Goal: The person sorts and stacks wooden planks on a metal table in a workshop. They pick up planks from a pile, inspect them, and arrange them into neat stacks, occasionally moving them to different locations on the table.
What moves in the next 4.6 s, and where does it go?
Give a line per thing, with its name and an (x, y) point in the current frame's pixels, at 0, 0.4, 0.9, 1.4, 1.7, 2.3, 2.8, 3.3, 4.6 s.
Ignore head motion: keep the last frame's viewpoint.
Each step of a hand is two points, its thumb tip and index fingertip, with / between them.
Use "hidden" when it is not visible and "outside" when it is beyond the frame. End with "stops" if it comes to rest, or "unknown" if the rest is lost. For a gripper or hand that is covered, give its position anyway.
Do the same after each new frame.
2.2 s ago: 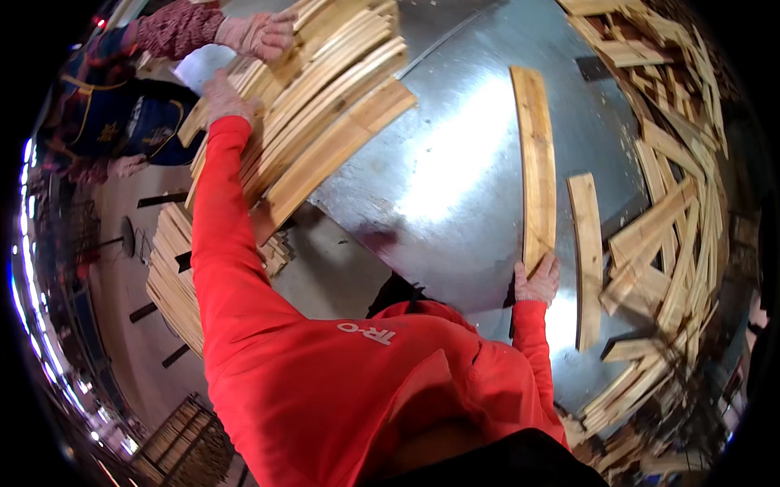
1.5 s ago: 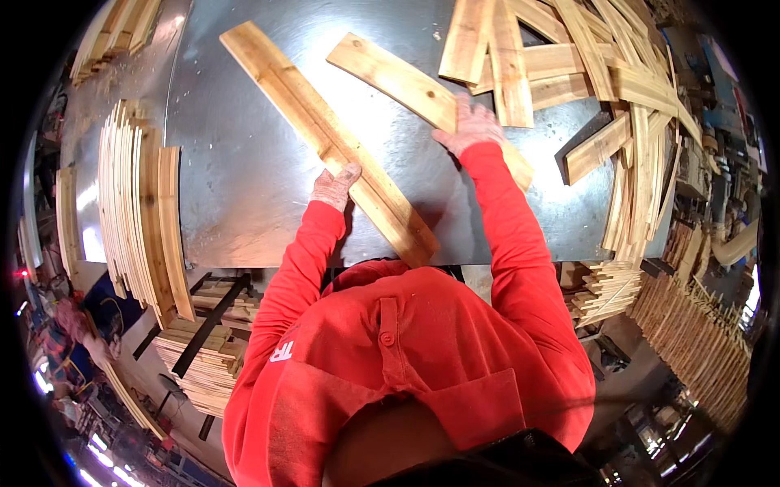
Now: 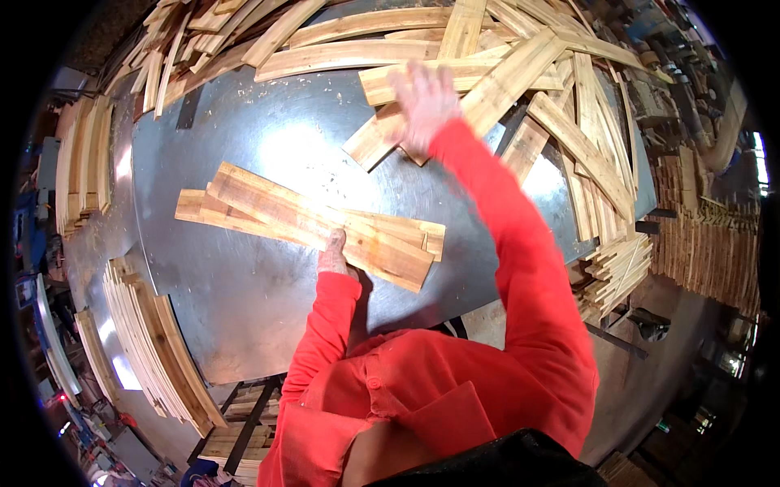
stack of wooden planks: hidden hidden (221, 260) (241, 263) (237, 250) (252, 228) stops
long wooden plank: (305, 224) (290, 230) (202, 245) hidden hidden hidden hidden hidden hidden
knotted wooden plank: (319, 226) (301, 232) (234, 262) hidden hidden hidden hidden hidden hidden
pale wooden plank: (461, 75) (479, 155) (412, 168) hidden hidden hidden hidden hidden hidden
pale wooden plank: hidden hidden (513, 169) (513, 169) (473, 147) (386, 84) hidden hidden hidden
long wide wooden plank: hidden hidden hidden hidden hidden (442, 41) (405, 63) (336, 195) (305, 232)
long pale wooden plank: hidden hidden hidden hidden hidden (550, 70) (571, 112) (496, 69) (421, 150)
left hand: (339, 232)/(335, 228) (311, 233)/(314, 233) (243, 295)/(228, 286) (284, 296)/(242, 289) (271, 305)/(223, 297) (402, 135)/(382, 129) (420, 98)/(410, 59) (339, 269)/(328, 249) (371, 228)/(394, 216)
right hand: (382, 134)/(396, 70) (450, 177)/(479, 149) (412, 256)/(422, 208) (398, 207)/(423, 160) (498, 201)/(513, 166) (510, 67)/(556, 78) (569, 176)/(591, 137) (534, 138)/(555, 103) (418, 137)/(408, 144)

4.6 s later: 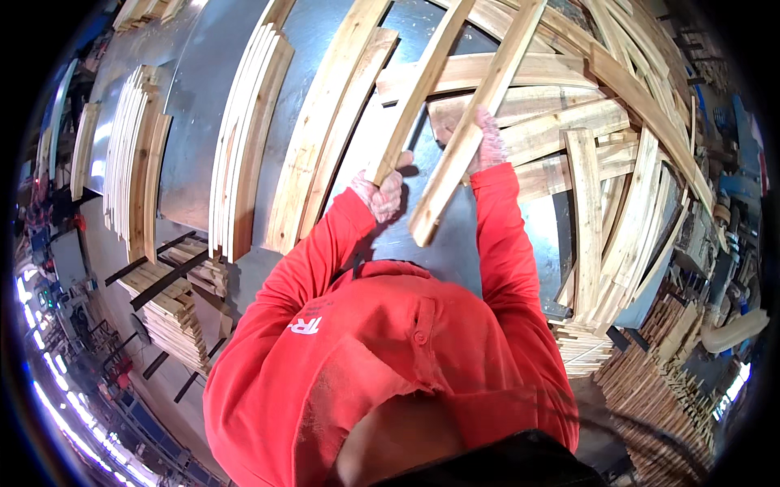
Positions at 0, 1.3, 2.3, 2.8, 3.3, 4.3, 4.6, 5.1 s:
stack of wooden planks: (246, 140) (240, 133) (245, 138) (245, 138) (245, 138) (259, 114) (265, 114) (257, 156)
long wooden plank: (420, 91) (310, 118) (130, 162) (121, 149) hidden hidden hidden hidden
brown wooden plank: (646, 116) (646, 116) (496, 99) (348, 128) (293, 136) hidden hidden hidden
pale wooden plank: hidden hidden hidden (457, 47) (457, 47) (322, 125) (295, 117) (299, 91)
knotted wooden plank: hidden hidden hidden hidden hidden (464, 85) (464, 85) (480, 80)
yellowish wooden plank: hidden hidden hidden hidden hidden (535, 150) (546, 138) (317, 145)
wide wooden plank: hidden hidden hidden hidden hidden (568, 178) (568, 178) (541, 169)
left hand: (384, 156)/(410, 160) (227, 191)/(224, 162) (119, 202)/(110, 196) (159, 185)/(146, 161) (173, 171)/(162, 149) (281, 181)/(248, 159) (296, 179)/(269, 141) (383, 119)/(393, 94)
right hand: (480, 109)/(468, 110) (279, 157)/(317, 128) (479, 91)/(492, 79) (342, 53)/(375, 61) (331, 121)/(372, 92) (310, 196)/(332, 160) (463, 125)/(523, 134) (500, 192)/(528, 178)

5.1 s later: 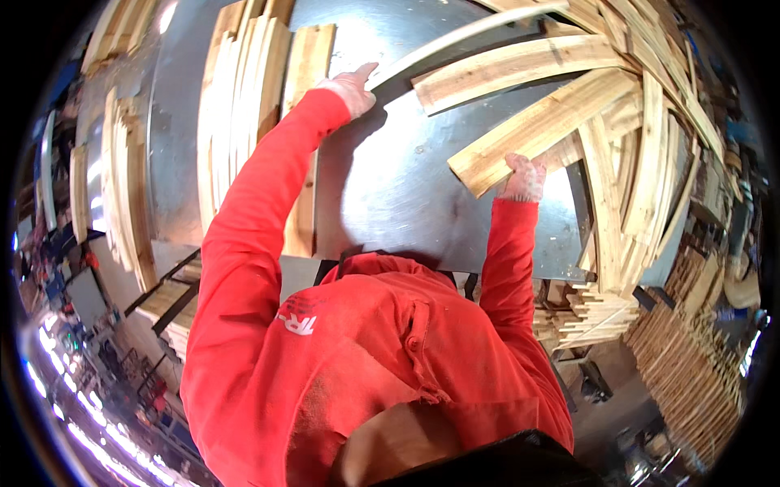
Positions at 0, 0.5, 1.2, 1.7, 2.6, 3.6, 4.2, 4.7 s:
stack of wooden planks: (241, 103) (241, 103) (241, 103) (242, 162) (243, 154) stops
knotted wooden plank: (457, 39) (316, 143) hidden hidden hidden hidden hidden hidden
wide wooden plank: (542, 125) (474, 150) (347, 129) (250, 142) hidden hidden hidden hidden
small bunch of planks: (518, 67) (518, 67) (518, 67) (498, 62) (453, 162) (135, 182) (162, 181) (162, 181)
reddish wooden plank: hidden hidden hidden hidden hidden outside (421, 50) (339, 111)
knotted wooden plank: hidden hidden hidden hidden hidden outside (458, 171) (414, 131)
left hand: (364, 101)/(369, 74) (344, 220)/(335, 196) (320, 210)/(288, 185) (290, 219)/(253, 188) (444, 179)/(452, 183) (167, 253)/(150, 240) (245, 177)/(245, 154) (327, 190)/(312, 185)
right hand: (503, 156)/(530, 137) (455, 196)/(482, 178) (362, 184)/(389, 143) (333, 152)/(325, 106) (468, 123)/(498, 117) (477, 42)/(496, 23) (462, 107)/(450, 109) (417, 108)/(391, 117)

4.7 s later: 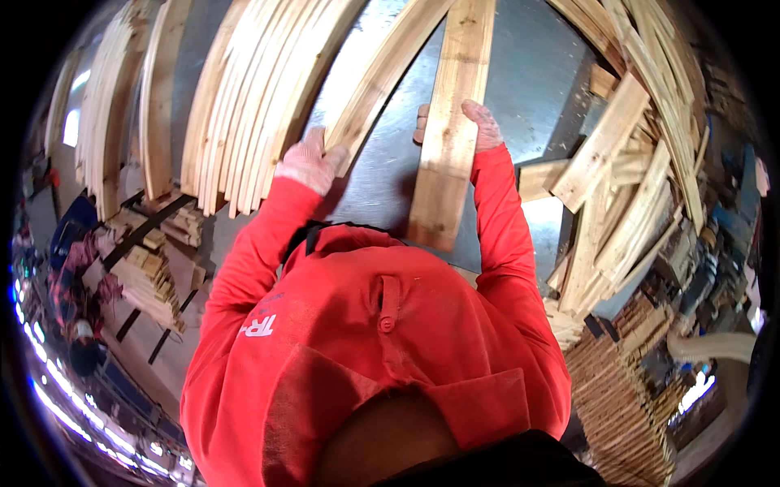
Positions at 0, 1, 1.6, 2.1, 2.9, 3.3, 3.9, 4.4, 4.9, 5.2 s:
stack of wooden planks: (262, 97) (324, 103) (316, 91) (338, 88) (358, 91) (358, 84) (331, 87) (320, 84) (312, 100) (296, 77)
small bunch of planks: (158, 97) (158, 97) (158, 97) (158, 97) (143, 66) (96, 96) (92, 88) (92, 88) (92, 88) hidden
knotted wooden plank: (453, 122) (373, 102) hidden hidden hidden hidden hidden hidden hidden hidden
long thin wooden plank: hidden hidden hidden hidden hidden hidden hidden (316, 72) (297, 62) (158, 5)
left hand: (344, 148)/(326, 137) (245, 94)/(226, 87) (224, 86)/(220, 74) (226, 108)/(219, 81) (141, 117)/(120, 105) (93, 116)/(82, 105) (242, 90)/(233, 57) outside outside unknown
right hand: (468, 102)/(434, 99) (345, 97)/(368, 80) outside outside (453, 88)/(472, 83) (419, 84)/(445, 80) (358, 68)/(393, 66) (360, 30)/(391, 19) (342, 116)/(373, 92) (337, 111)/(379, 77)

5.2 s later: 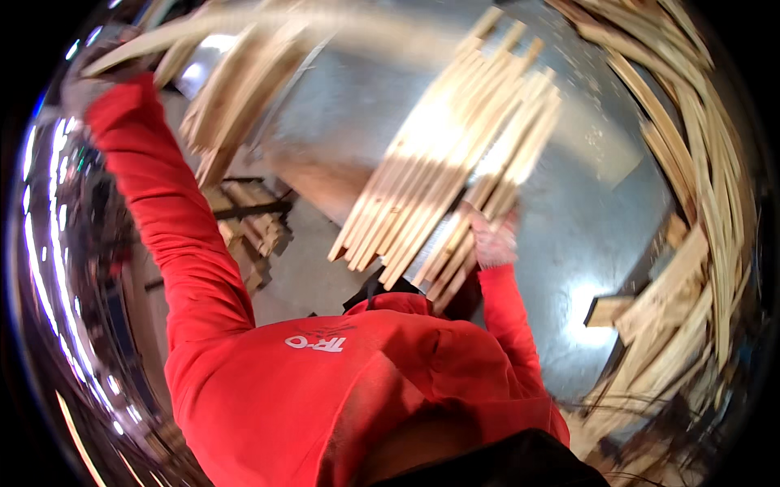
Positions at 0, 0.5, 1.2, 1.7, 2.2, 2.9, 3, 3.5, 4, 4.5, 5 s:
stack of wooden planks: (451, 164) (451, 148) (451, 148) (461, 171) (437, 152) (403, 112) (395, 143) (329, 148) (304, 124) (287, 102) (287, 102)
long thin wooden plank: (366, 30) (353, 72) (227, 74) (246, 61) hidden hidden hidden hidden hidden hidden hidden
tan wooden plank: hidden hidden hidden hidden hidden hidden hidden hidden (270, 122) (369, 52) (254, 47)
left hand: (117, 46)/(134, 29) (253, 164)/(264, 160) (209, 114)/(189, 96) (433, 133)/(431, 109) (412, 80)/(420, 82) (340, 79)/(369, 71) (352, 130)/(359, 123) (291, 120)/(288, 114) (160, 146)/(166, 139) (295, 83)/(300, 35) (230, 87)/(215, 66)
right hand: (487, 215)/(523, 196) (308, 89)/(357, 60) (265, 88)/(285, 63) (520, 173)/(547, 192) (523, 112)/(522, 99) (455, 102)/(474, 83) (423, 145)/(453, 135) (346, 132)/(389, 120) (317, 157)/(326, 145) (443, 116)/(448, 102) (558, 110)/(585, 79)

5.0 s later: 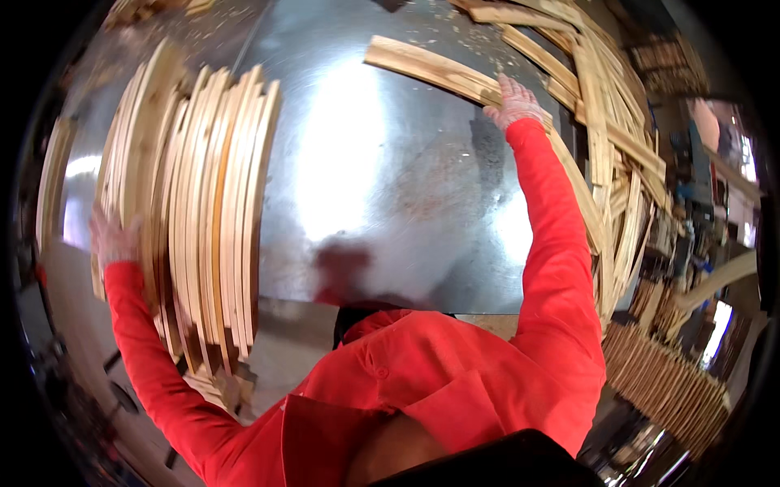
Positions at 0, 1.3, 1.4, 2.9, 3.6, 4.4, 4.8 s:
tan wooden plank: (146, 158) (241, 128) (241, 128) hidden hidden hidden hidden
wide yellowish wooden plank: hidden (505, 86) (505, 86) (452, 180) (474, 155) (486, 163) (488, 164)
knotted wooden plank: hidden (549, 139) (548, 137) (476, 185) (460, 174) (464, 168) (466, 167)
tan wooden plank: hidden (560, 197) (560, 197) hidden (488, 170) (474, 178) (472, 173)
pale wooden plank: hidden hidden hidden hidden (628, 176) (554, 196) (516, 185)
wide pale wooden plank: hidden (605, 186) (605, 186) (605, 186) (605, 186) (605, 186) (583, 173)
left hand: (131, 218)/(102, 201) (399, 135)/(373, 89) (430, 129)/(406, 79) (450, 221)/(439, 209) (461, 222)/(436, 208) (474, 232)/(436, 206) (480, 235)/(438, 204)
right hand: (487, 109)/(503, 73) (504, 126)/(527, 106) (517, 129)/(541, 110) (470, 219)/(473, 195) (487, 242)/(481, 223) (527, 168)/(525, 173) (547, 171)/(575, 157)

